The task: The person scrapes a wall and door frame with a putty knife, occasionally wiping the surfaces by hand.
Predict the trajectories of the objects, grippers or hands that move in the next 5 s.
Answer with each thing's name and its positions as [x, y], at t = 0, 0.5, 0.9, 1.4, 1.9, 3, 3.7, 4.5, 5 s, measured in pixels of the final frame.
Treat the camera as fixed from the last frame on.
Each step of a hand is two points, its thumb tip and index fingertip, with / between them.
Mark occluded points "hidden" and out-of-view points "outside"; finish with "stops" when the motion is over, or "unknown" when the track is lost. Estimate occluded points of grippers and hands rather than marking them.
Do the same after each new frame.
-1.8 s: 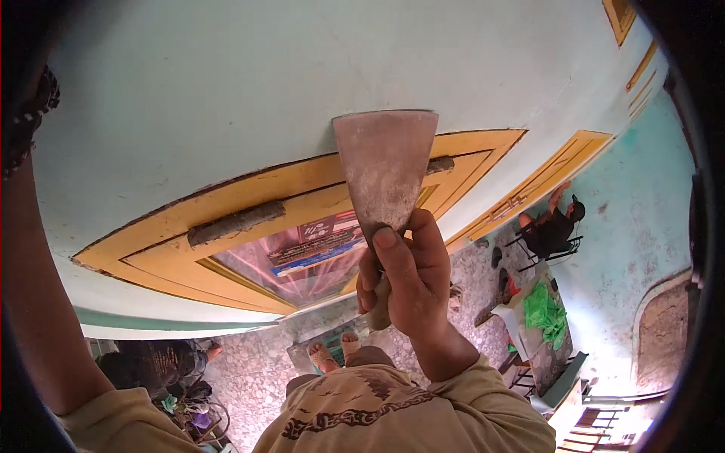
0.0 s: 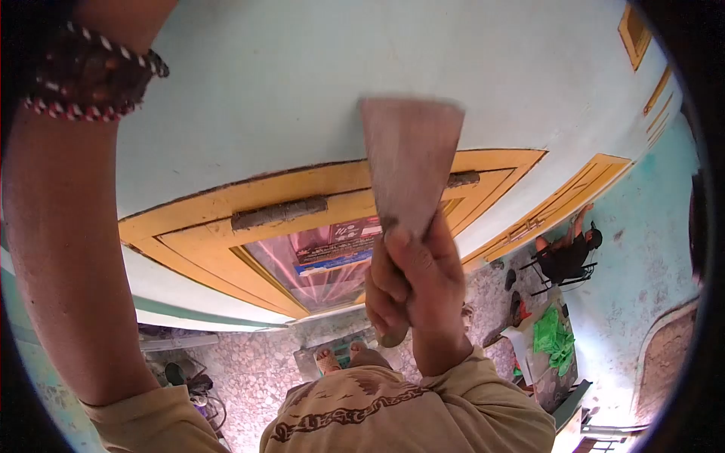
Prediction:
metal putty knife with beige handle: hidden [405, 215] [406, 212] [398, 225] [393, 230] [393, 197] [393, 208] [319, 20] outside

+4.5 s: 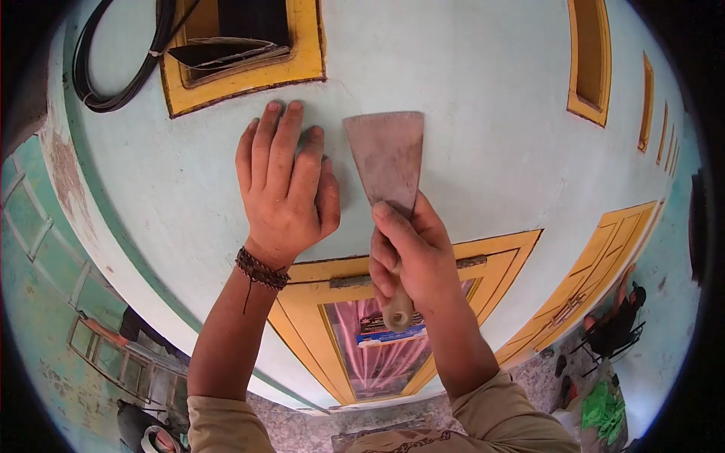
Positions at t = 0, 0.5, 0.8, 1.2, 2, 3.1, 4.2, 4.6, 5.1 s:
metal putty knife with beige handle: [392, 204] [381, 178] [391, 176] [387, 176] [382, 150] [383, 84] [393, 69] [393, 64] [401, 52]
left hand: [317, 166]/[318, 131] [360, 178]/[373, 140] [367, 165]/[377, 127] [366, 165]/[374, 123] [356, 135]/[369, 95] [356, 89]/[370, 36] [362, 81]/[374, 19] [363, 78]/[376, 14] [367, 65]/outside
right hand: [380, 195]/[374, 194] [370, 177]/[362, 175] [376, 169]/[364, 154] [370, 163]/[363, 168] [357, 141]/[354, 141] [364, 82]/[355, 85] [378, 69]/[361, 61] [381, 61]/[363, 59] [387, 41]/[370, 45]

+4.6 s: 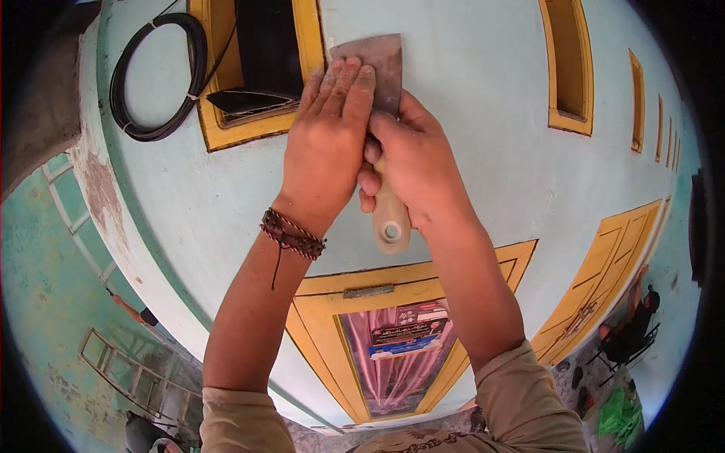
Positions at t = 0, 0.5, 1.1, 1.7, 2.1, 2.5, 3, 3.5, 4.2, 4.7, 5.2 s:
metal putty knife with beige handle: [379, 113] [385, 104] [389, 91] [372, 56] [382, 143] [367, 164] [354, 148] [341, 120] [334, 98] [335, 71] [329, 38]
left hand: [360, 124]/[365, 75] [363, 113]/[364, 60] [354, 96]/[368, 45] [345, 65]/[352, 19] [372, 232]/[362, 216] [376, 208]/[370, 215] [363, 185]/[360, 198] [338, 155]/[357, 170] [324, 111]/[349, 139] [332, 81]/[344, 121] [325, 46]/[341, 86]
right hand: [369, 114]/[357, 112] [372, 99]/[362, 102] [375, 81]/[364, 86] [359, 49]/[349, 55] [366, 137]/[364, 147] [413, 137]/[422, 89] [367, 97]/[348, 79] [359, 77]/[347, 62] [358, 52]/[342, 36] [361, 32]/[340, 17] [355, 13]/outside

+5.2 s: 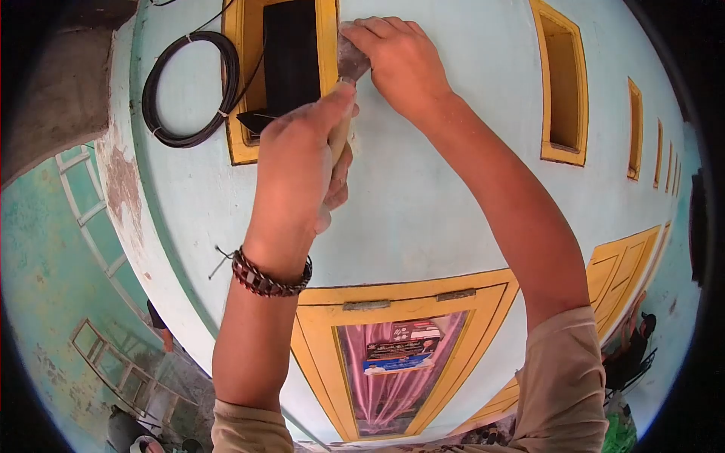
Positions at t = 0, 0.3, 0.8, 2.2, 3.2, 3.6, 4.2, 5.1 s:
metal putty knife with beige handle: [348, 79] [345, 59] [356, 110] [369, 194] [355, 148] [356, 159] [355, 121] [350, 57]
left hand: [346, 91]/[356, 123] [342, 74]/[355, 106] [359, 128]/[364, 159] [372, 225]/[383, 241] [345, 174]/[370, 196] [341, 165]/[369, 189] [342, 127]/[370, 157] [343, 69]/[369, 99]
right hand: [371, 55]/[352, 40] [374, 46]/[351, 28] [367, 79]/[358, 63] [353, 154]/[355, 140] [333, 119]/[345, 108] [333, 117]/[346, 105] [327, 89]/[346, 77] [333, 42]/[343, 32]

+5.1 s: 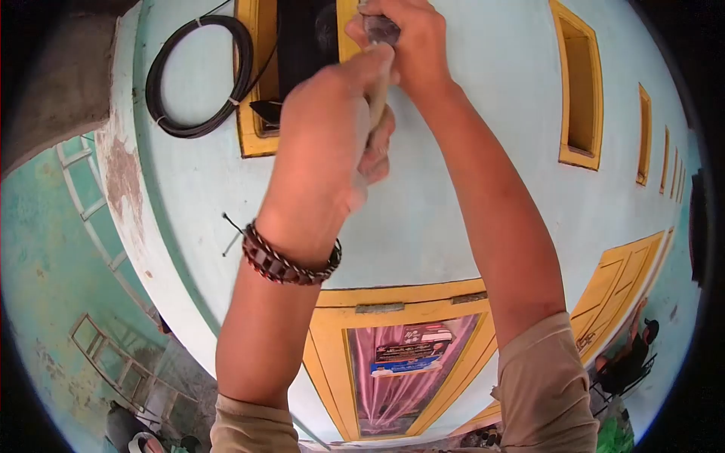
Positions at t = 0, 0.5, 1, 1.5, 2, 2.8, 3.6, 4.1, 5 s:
metal putty knife with beige handle: [382, 43] [389, 68] [393, 131] [409, 255] [409, 260] [410, 258] [414, 255] [408, 259] [417, 255]
left hand: [380, 53]/[404, 89] [395, 82]/[397, 122] [395, 161]/[403, 192] [418, 287]/[419, 286] [416, 289]/[414, 288] [414, 286]/[410, 285] [417, 288]/[413, 290] [408, 288]/[410, 287] [227, 305]/[202, 291]
right hand: [360, 28]/[372, 18] [367, 35]/[374, 30] [378, 85]/[379, 82] [381, 211]/[392, 181] [376, 214]/[388, 193] [376, 205]/[387, 189] [398, 205]/[396, 178] [387, 200]/[390, 200] [389, 199]/[394, 186]

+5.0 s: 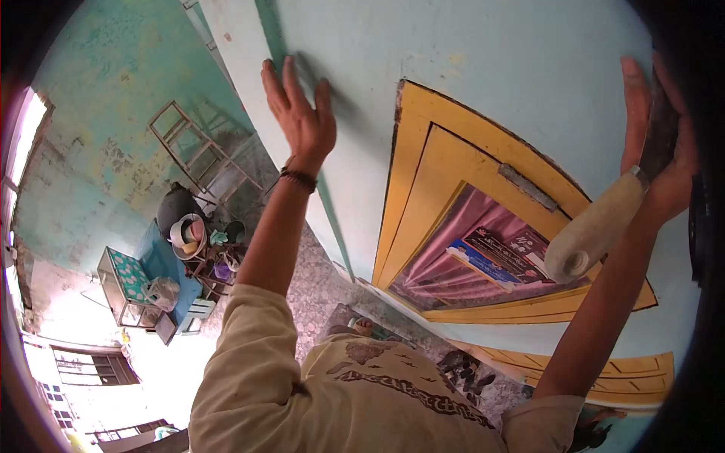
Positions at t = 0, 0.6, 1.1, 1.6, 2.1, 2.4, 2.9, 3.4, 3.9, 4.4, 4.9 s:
metal putty knife with beige handle: [641, 173] [643, 177] [638, 172] [641, 174] [633, 189] [593, 269] [641, 380] [638, 349] [637, 346] [641, 338] [583, 317]
left hand: [321, 85]/[290, 58] [296, 94]/[276, 72] [295, 94]/[271, 76] stops

